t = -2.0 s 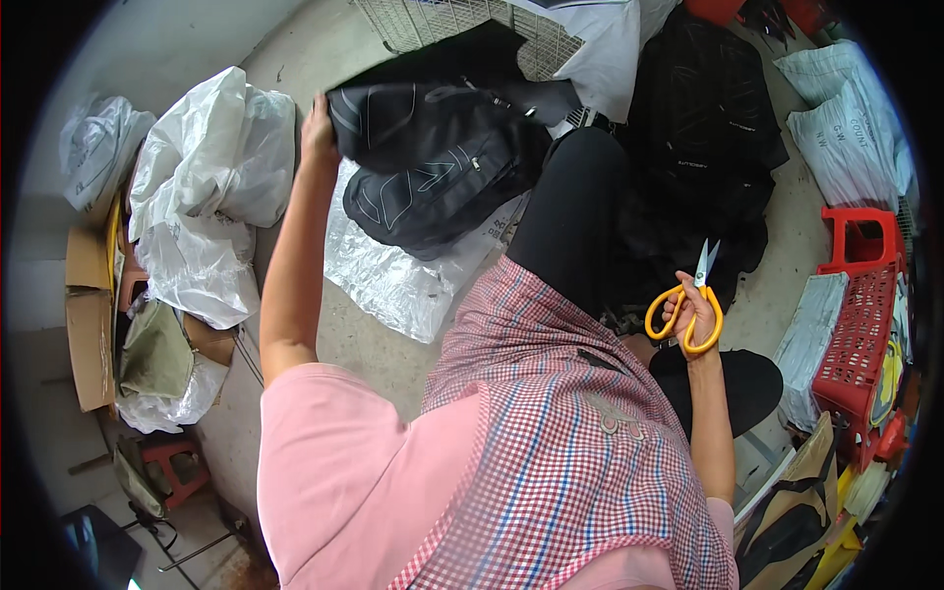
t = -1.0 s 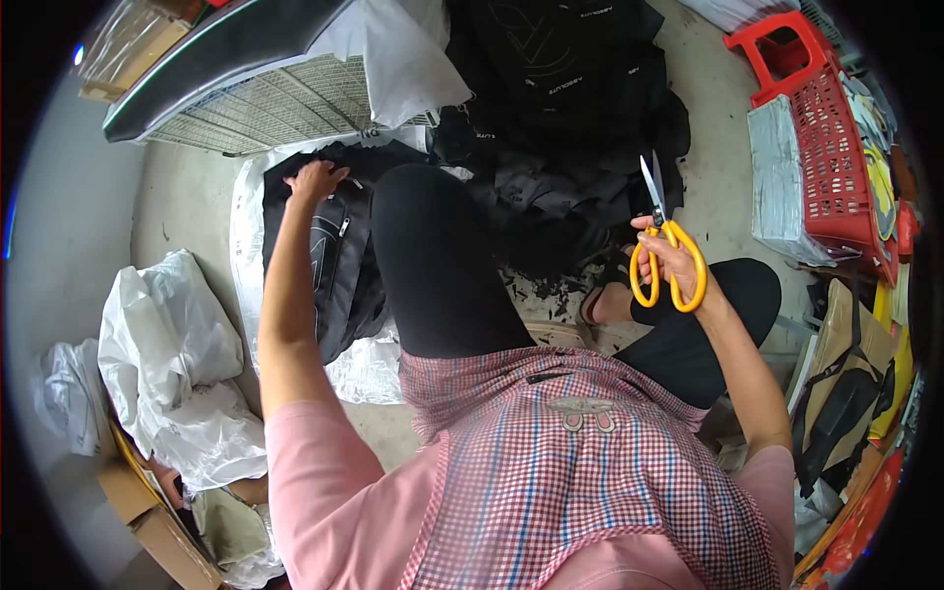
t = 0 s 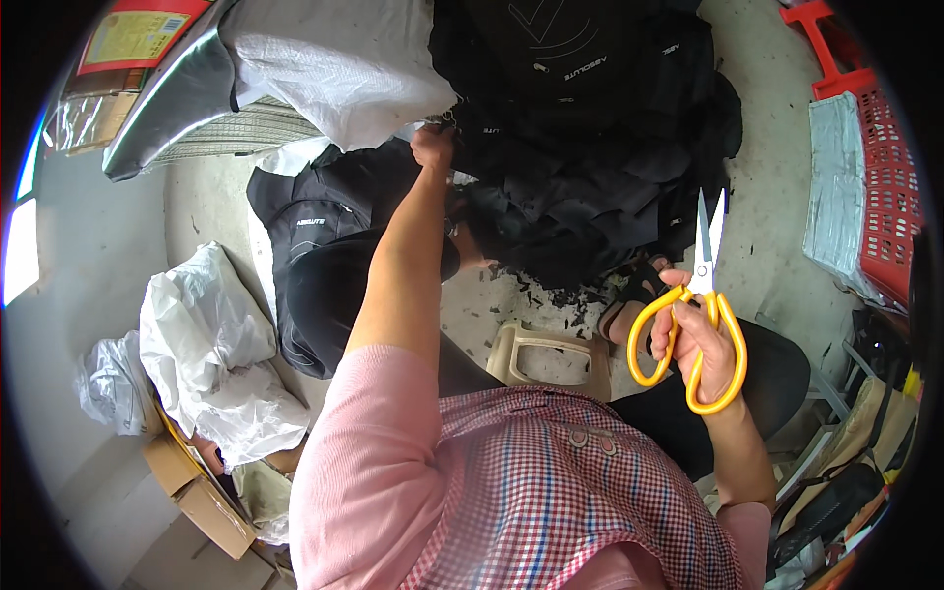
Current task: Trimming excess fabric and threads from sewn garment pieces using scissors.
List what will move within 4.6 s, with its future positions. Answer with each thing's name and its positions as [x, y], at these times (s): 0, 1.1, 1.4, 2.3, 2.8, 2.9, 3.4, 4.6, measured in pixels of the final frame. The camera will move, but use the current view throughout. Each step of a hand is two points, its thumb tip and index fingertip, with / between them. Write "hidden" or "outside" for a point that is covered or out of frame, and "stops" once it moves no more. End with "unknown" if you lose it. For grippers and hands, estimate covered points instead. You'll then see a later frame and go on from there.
yellow-handled scissors: [699, 302] [629, 586] outside [612, 550] outside outside [618, 364] [618, 375]
black backpack panel: [546, 52] [474, 550] [459, 570] outside outside outside outside [416, 547]
left hand: [451, 131]/[439, 134] [488, 568]/[488, 575] [485, 566]/[482, 558] [493, 574]/[474, 557] [386, 473]/[395, 448] [267, 412]/[283, 380] [330, 351]/[348, 325] [519, 475]/[539, 455]
right hand: [678, 304]/[661, 276] [577, 553]/outside [537, 575]/[557, 573] [570, 544]/[607, 548] [618, 555]/outside unknown

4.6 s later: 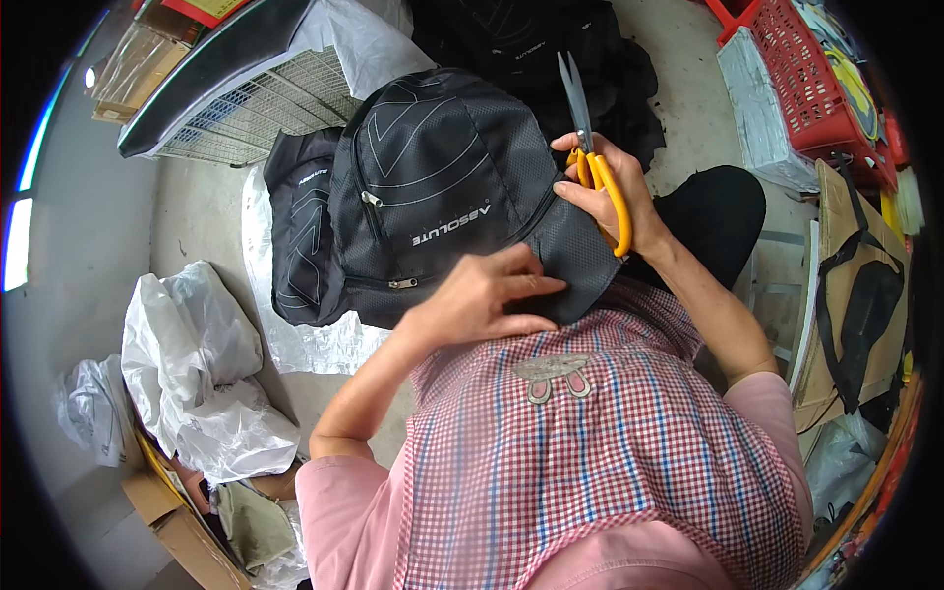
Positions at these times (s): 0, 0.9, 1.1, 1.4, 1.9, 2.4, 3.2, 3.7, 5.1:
yellow-handled scissors: [592, 159] [617, 204] [618, 211] [619, 213] [628, 204] [708, 66] [588, 142] [590, 156] [661, 85]
black backpack panel: [450, 199] [452, 231] [452, 230] [454, 229] [463, 232] [441, 200] [239, 158] [328, 230] [293, 244]
black backpack panel: [516, 32] [516, 32] [516, 32] [516, 32] [516, 32] [516, 32] [516, 32] [516, 32] [551, 15]
left hand: [540, 315]/[554, 275] [541, 193]/[520, 184] [545, 195]/[522, 185] [545, 199]/[533, 187] [563, 177]/[541, 151] [334, 134]/[329, 129] [177, 329]/[205, 316] [239, 285]/[240, 286] [504, 30]/[498, 16]
right hand: [560, 193]/[556, 153] [606, 232]/[595, 171] [606, 241]/[597, 186] [599, 242]/[602, 202] [591, 242]/[595, 198] [687, 76]/[657, 44] [570, 128]/[553, 140] [576, 145]/[564, 152] [621, 99]/[627, 63]

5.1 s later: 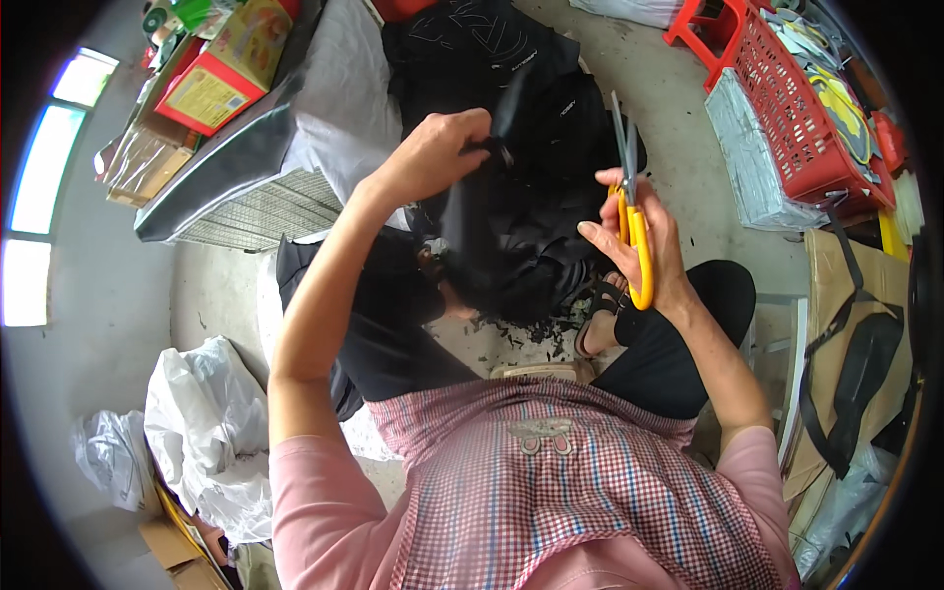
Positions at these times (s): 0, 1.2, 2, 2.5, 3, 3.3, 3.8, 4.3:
yellow-handled scissors: [631, 206] [610, 377] [700, 245] [541, 324] [560, 320] [549, 331] [580, 339] [584, 350]
black backpack panel: [509, 162] [439, 481] [391, 422] [413, 345] [434, 354] [426, 378] [432, 364] [436, 360]
left hand: [478, 153]/[470, 139] [500, 364]/[503, 349] [269, 253]/[285, 244] [313, 353]/[324, 332] [359, 385]/[349, 377] [495, 364]/[487, 328] [505, 344]/[494, 329] [508, 347]/[491, 338]
right hand: [591, 228]/[596, 186] [569, 420]/[576, 344] [606, 225]/[646, 156] [519, 355]/[518, 320] [528, 353]/[520, 317] [521, 364]/[507, 333] [566, 349]/[552, 311] [572, 359]/[564, 333]

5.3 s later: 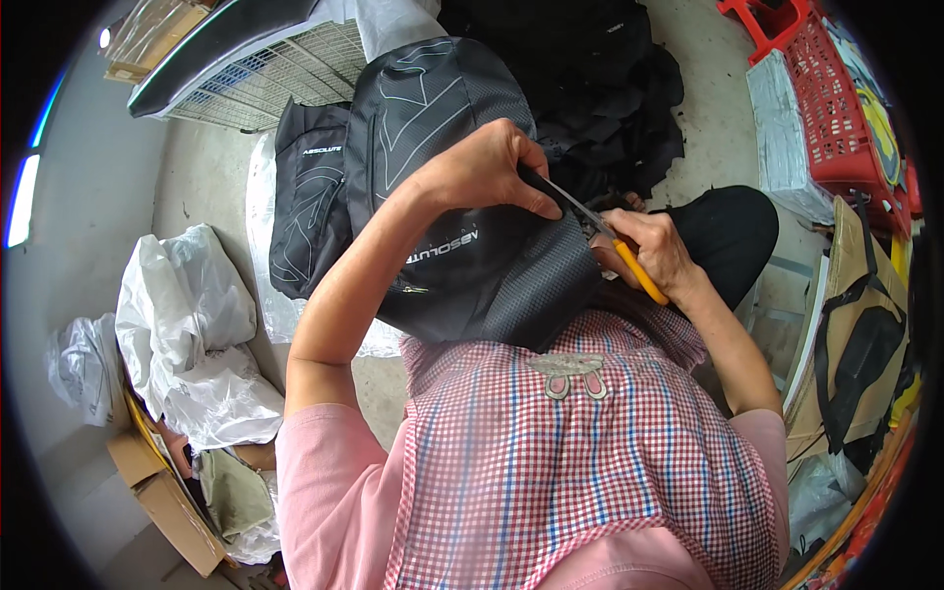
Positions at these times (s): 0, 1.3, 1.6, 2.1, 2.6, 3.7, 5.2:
yellow-handled scissors: [615, 242] [597, 176] [609, 172] [607, 175] [598, 179] [637, 121] [728, 103]
black backpack panel: [465, 214] [251, 138] [269, 99] [351, 190] [322, 165] stops
black fabric piece: hidden hidden hidden hidden hidden [533, 134] [598, 120]
left hand: [549, 213]/[539, 199] [79, 141]/[94, 131] [129, 180]/[121, 181] [266, 258]/[236, 267] [365, 138]/[325, 117] [309, 184]/[298, 167] [533, 102]/[549, 102]
right hand: [594, 251]/[602, 221] [571, 183]/[559, 165] [587, 176]/[576, 164] [586, 180]/[576, 172] [581, 187]/[573, 179] [620, 132]/[607, 115] [714, 77]/[689, 63]

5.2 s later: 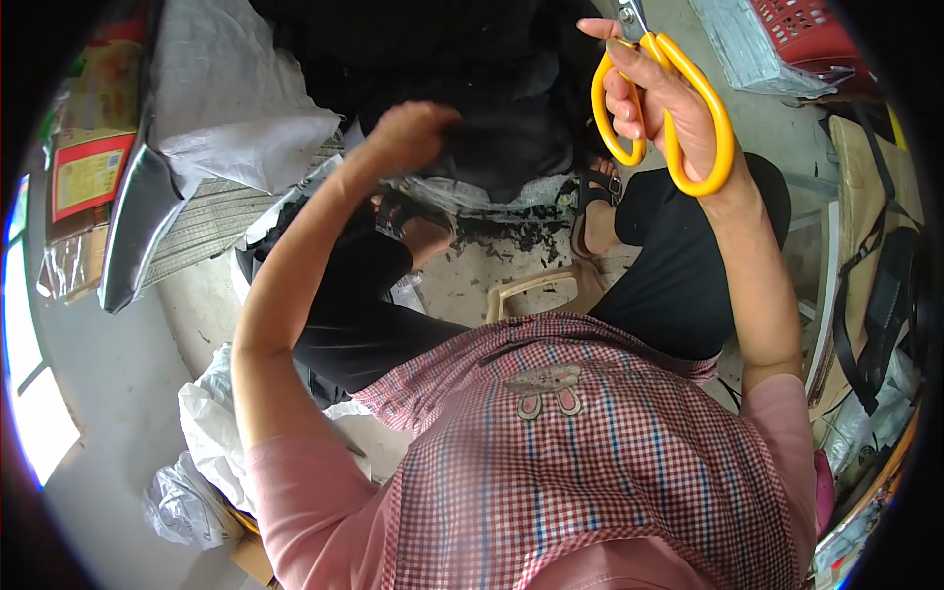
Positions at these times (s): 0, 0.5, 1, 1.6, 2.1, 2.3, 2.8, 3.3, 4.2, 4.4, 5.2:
yellow-handled scissors: [652, 74] [707, 80] [713, 81] [749, 83] [737, 76] [724, 65] [682, 43] [501, 122] [587, 265] [619, 254] [630, 295]
black fabric piece: [501, 150] [531, 203] outside hidden hidden hidden hidden hidden hidden hidden hidden
black backpack panel: hidden hidden hidden [463, 69] [463, 69] [448, 51] [417, 39] [411, 354] [403, 400] [406, 402] [399, 399]
left hand: [435, 141]/[453, 127] [445, 157]/[469, 142] [350, 9]/outside [589, 173]/[589, 166] [591, 140]/[591, 134] [562, 120]/[561, 116] outside [362, 448]/[376, 450] [513, 295]/[516, 264] [529, 305]/[526, 281] [533, 294]/[524, 287]
right hand: [617, 50]/[575, 31] [684, 55]/[643, 31] [689, 47]/[639, 28] [762, 56]/[709, 33] [751, 54]/[698, 36] [735, 39]/[680, 20] [671, 16]/[637, 10] [484, 138]/[472, 131] [545, 306]/[521, 257] [595, 285]/[571, 231] [630, 299]/[609, 276]

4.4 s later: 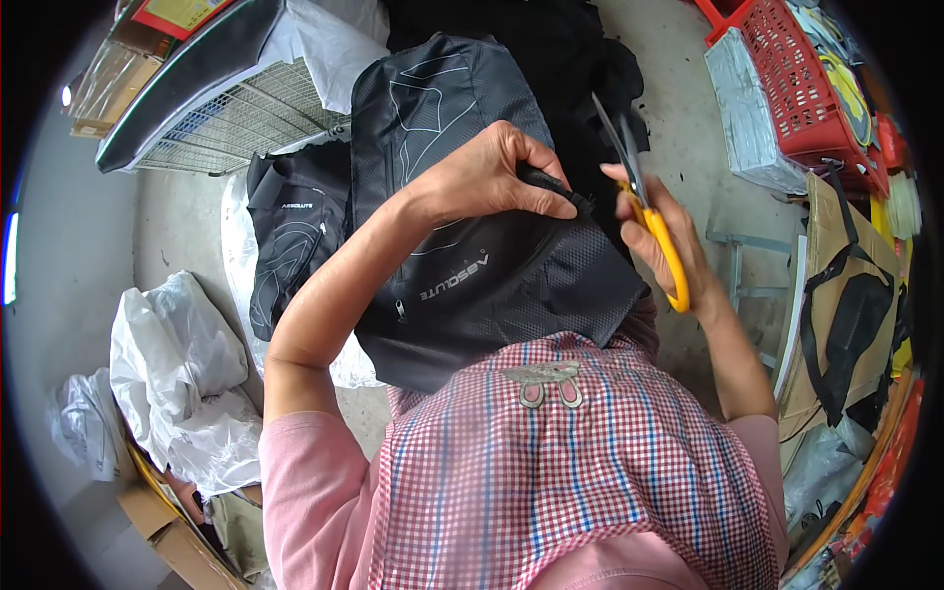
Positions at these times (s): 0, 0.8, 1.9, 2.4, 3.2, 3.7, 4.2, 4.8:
yellow-handled scissors: [643, 206] [639, 260] [725, 208] [649, 221] [691, 260] [687, 268] [696, 259] [772, 63]
black backpack panel: [472, 229] [468, 221] [556, 161] [526, 325] [543, 301] [541, 304] [531, 293] [547, 133]
left hand: [572, 219]/[571, 203] [573, 217]/[567, 210] [338, 181]/[343, 198] [556, 206]/[596, 119] [609, 206]/[575, 202] [610, 210]/[564, 209] [623, 202]/[594, 196] [376, 188]/[371, 148]
right hand: [618, 234]/[611, 178] [635, 269]/[626, 236] [720, 201]/[697, 162] [606, 267]/[598, 193] [636, 327]/[661, 201] [639, 312]/[666, 233] [665, 272]/[679, 234] [674, 12]/outside

